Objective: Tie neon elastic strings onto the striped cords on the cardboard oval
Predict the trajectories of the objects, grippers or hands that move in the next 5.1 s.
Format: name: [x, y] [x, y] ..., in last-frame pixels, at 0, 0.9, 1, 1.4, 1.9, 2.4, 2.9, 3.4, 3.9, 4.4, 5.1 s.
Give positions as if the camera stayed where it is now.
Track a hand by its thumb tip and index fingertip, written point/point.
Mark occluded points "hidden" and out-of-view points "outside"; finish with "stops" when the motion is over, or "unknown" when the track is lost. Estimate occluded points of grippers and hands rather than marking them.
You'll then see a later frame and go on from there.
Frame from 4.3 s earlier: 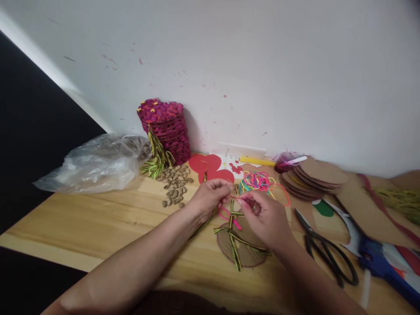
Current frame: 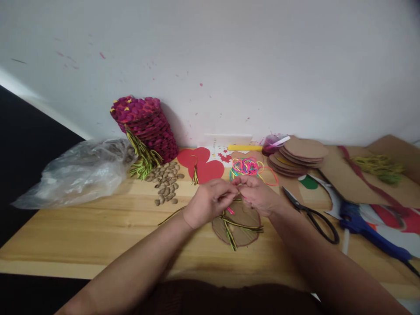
yellow-and-black striped cord bundle: [224, 196] [220, 185] [220, 186] [216, 182] [217, 188] [220, 191] [220, 191] [226, 192] [220, 189] [220, 184] [219, 185]
neon elastic string: [239, 190] [230, 184] [230, 184] [226, 186] [228, 183] [233, 184] [236, 185] [238, 188] [238, 182] [227, 184] [227, 184]
left hand: [235, 195]/[238, 196] [227, 178]/[224, 181] [228, 179]/[225, 182] [226, 179]/[223, 180] [228, 187]/[229, 190] [231, 190]/[232, 194] [232, 189]/[233, 193] [233, 200]/[241, 193] [235, 190]/[233, 192] [226, 178]/[224, 181] [227, 183]/[226, 185]
right hand: [232, 187]/[233, 187] [228, 187]/[227, 186] [228, 186]/[228, 185] [230, 188]/[230, 191] [232, 187]/[227, 191] [233, 184]/[232, 186] [233, 181]/[232, 182] [230, 187]/[236, 186] [239, 175]/[238, 177] [228, 185]/[232, 182] [234, 186]/[227, 187]

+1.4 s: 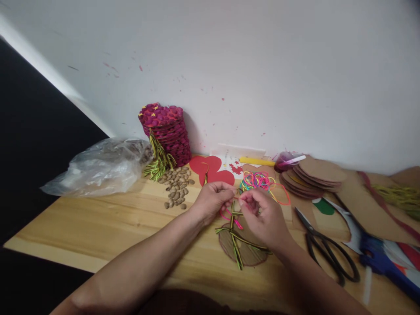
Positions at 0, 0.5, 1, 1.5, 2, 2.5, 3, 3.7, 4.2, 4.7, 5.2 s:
yellow-and-black striped cord bundle: [227, 193] [228, 199] [230, 203] [231, 202] [238, 205] [231, 201] [231, 195] [230, 197] [225, 194] [227, 197] [232, 202]
neon elastic string: [237, 199] [239, 196] [244, 198] [248, 199] [250, 203] [249, 196] [238, 197] [239, 196] [242, 198] [248, 203] [250, 207]
left hand: [238, 191]/[235, 192] [239, 200]/[240, 203] [242, 204]/[242, 208] [243, 202]/[244, 207] [244, 214]/[252, 208] [247, 204]/[244, 206] [238, 191]/[236, 193] [239, 196]/[237, 197] [241, 197]/[239, 199] [244, 201]/[242, 202] [240, 200]/[241, 202]
right hand: [242, 202]/[241, 204] [244, 201]/[238, 204] [245, 197]/[243, 199] [245, 195]/[243, 196] [242, 200]/[247, 200] [251, 190]/[250, 191] [239, 198]/[243, 195] [245, 200]/[238, 200] [244, 199]/[239, 197] [248, 200]/[241, 196] [244, 194]/[244, 195]

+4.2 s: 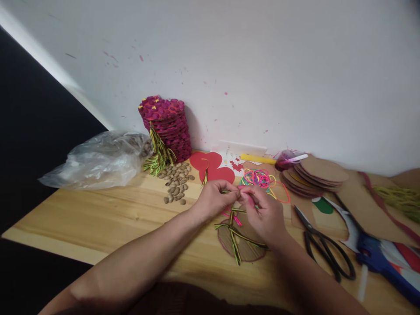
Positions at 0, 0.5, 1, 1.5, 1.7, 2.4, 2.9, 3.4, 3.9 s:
yellow-and-black striped cord bundle: [226, 191] [228, 194] [232, 199] [238, 205] [233, 200] [232, 194] stops
neon elastic string: [243, 195] [248, 200] [251, 204] [261, 213] [260, 205] [239, 194] stops
left hand: [242, 194]/[240, 196] [244, 199]/[243, 199] [241, 197]/[242, 199] [245, 205]/[249, 205] [246, 204]/[245, 204] [242, 190]/[239, 193] [240, 192]/[238, 194] [239, 188]/[236, 192] [240, 191]/[237, 194]
right hand: [244, 196]/[240, 194] [249, 197]/[242, 194] [245, 191]/[245, 192] [247, 196]/[249, 197] [248, 188]/[249, 189] [248, 194]/[244, 192] [249, 198]/[239, 194] [244, 196]/[244, 187] [247, 197]/[239, 193]

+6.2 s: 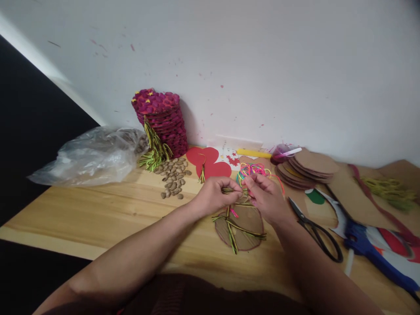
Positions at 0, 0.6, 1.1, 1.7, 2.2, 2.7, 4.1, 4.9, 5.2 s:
yellow-and-black striped cord bundle: [228, 191] [225, 184] [224, 185] [227, 189] [229, 193] [230, 192] [228, 182] [223, 184] [220, 180]
neon elastic string: [245, 185] [241, 188] [239, 189] [243, 189] [250, 200] [250, 200] [242, 179] [238, 187] [233, 188]
left hand: [240, 194]/[241, 194] [240, 189]/[236, 189] [237, 188]/[235, 189] [236, 193]/[238, 194] [242, 195]/[244, 196] [244, 194]/[246, 194] [236, 184]/[235, 183] [241, 187]/[236, 188] [237, 179]/[233, 181]
right hand: [245, 177]/[244, 184] [243, 186]/[245, 187] [244, 191]/[242, 191] [244, 189]/[243, 191] [241, 191]/[243, 192] [242, 197]/[244, 195] [253, 179]/[251, 177] [243, 187]/[239, 189] [241, 191]/[238, 191]

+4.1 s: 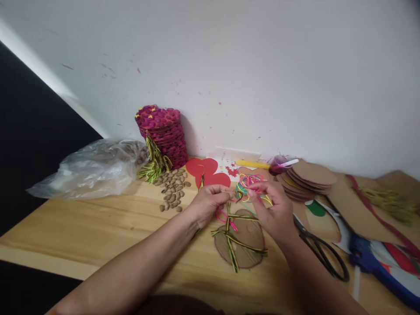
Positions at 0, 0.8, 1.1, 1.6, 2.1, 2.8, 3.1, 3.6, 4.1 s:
yellow-and-black striped cord bundle: [226, 194] [222, 197] [218, 192] [228, 204] [237, 211] [244, 214] [244, 214] [233, 210] [235, 213]
neon elastic string: [241, 192] [236, 199] [232, 200] [235, 204] [242, 203] [243, 199] [246, 201] [246, 199] [248, 205]
left hand: [235, 196]/[233, 195] [240, 199]/[235, 200] [236, 191]/[231, 193] [235, 203]/[235, 209] [243, 215]/[241, 218] [243, 217]/[247, 215] [242, 220]/[252, 216] [242, 210]/[244, 215] [244, 212]/[248, 213]
right hand: [251, 191]/[249, 189] [242, 200]/[238, 201] [240, 204]/[237, 204] [240, 202]/[237, 204] [240, 196]/[243, 199] [240, 195]/[245, 200] [236, 199]/[241, 201] [244, 191]/[244, 196] [244, 192]/[245, 197]

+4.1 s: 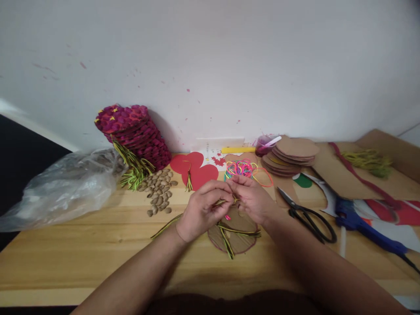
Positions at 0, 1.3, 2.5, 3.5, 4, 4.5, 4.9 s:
yellow-and-black striped cord bundle: [220, 204] [205, 185] [205, 187] [203, 179] [209, 190] [211, 193] [199, 182]
neon elastic string: [233, 193] [216, 192] [217, 191] [221, 207] [223, 197] [230, 197] [218, 191]
left hand: [230, 201]/[233, 202] [217, 181]/[214, 182] [218, 182]/[215, 184] [209, 174]/[210, 176] [221, 190]/[220, 192] [228, 194]/[227, 194] [214, 178]/[212, 180]
right hand: [227, 182]/[230, 185] [223, 192]/[221, 192] [223, 191]/[221, 193] [222, 200]/[226, 203] [227, 193]/[229, 197] [228, 184]/[230, 183] [220, 193]/[222, 191]

